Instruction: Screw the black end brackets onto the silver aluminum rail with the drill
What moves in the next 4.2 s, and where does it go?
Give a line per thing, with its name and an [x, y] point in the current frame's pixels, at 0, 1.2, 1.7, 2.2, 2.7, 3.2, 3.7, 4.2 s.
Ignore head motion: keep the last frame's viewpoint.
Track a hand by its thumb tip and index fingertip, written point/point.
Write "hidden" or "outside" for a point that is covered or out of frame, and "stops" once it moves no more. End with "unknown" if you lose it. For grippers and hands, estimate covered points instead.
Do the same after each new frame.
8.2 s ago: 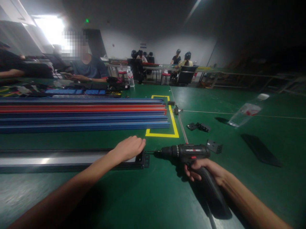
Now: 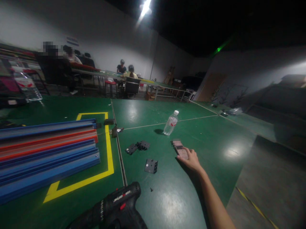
smartphone: [180, 149] [180, 150] [178, 156] [161, 213] outside outside outside outside
right hand: [179, 155]/[182, 149] [181, 153]/[184, 149] [175, 163]/[184, 149] outside/[189, 190] outside/[164, 224] unknown

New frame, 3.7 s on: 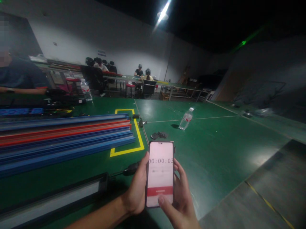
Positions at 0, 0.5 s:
left hand: [150, 153]/[172, 158] [154, 156]/[176, 167]
right hand: [165, 196]/[174, 161] [180, 205]/[176, 165]

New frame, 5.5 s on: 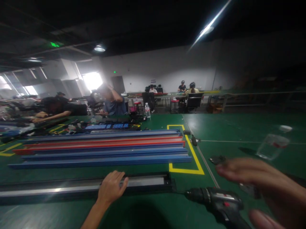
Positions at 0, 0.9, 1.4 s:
silver aluminum rail with black edges: [86, 187] [94, 186] [96, 187]
right hand: [234, 210]/[223, 182] [175, 178]/[172, 173] [167, 182]/[168, 180]

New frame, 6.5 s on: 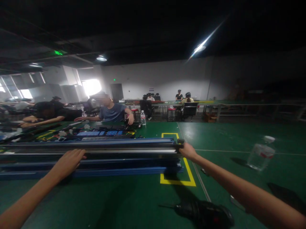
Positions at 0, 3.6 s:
silver aluminum rail with black edges: [91, 151] [118, 139]
left hand: [77, 158]/[84, 156] [119, 142]/[118, 138]
right hand: [177, 147]/[179, 145] [173, 136]/[174, 135]

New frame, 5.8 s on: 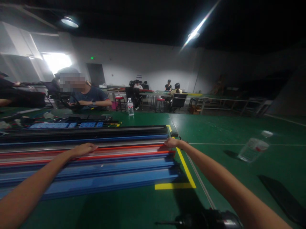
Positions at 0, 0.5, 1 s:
second silver and black rail: [93, 144] [94, 140] [94, 138]
left hand: [101, 145]/[95, 148] [96, 147]/[94, 145] [91, 145]/[92, 143]
right hand: [162, 146]/[162, 143] [165, 144]/[164, 141] [166, 141]/[165, 137]

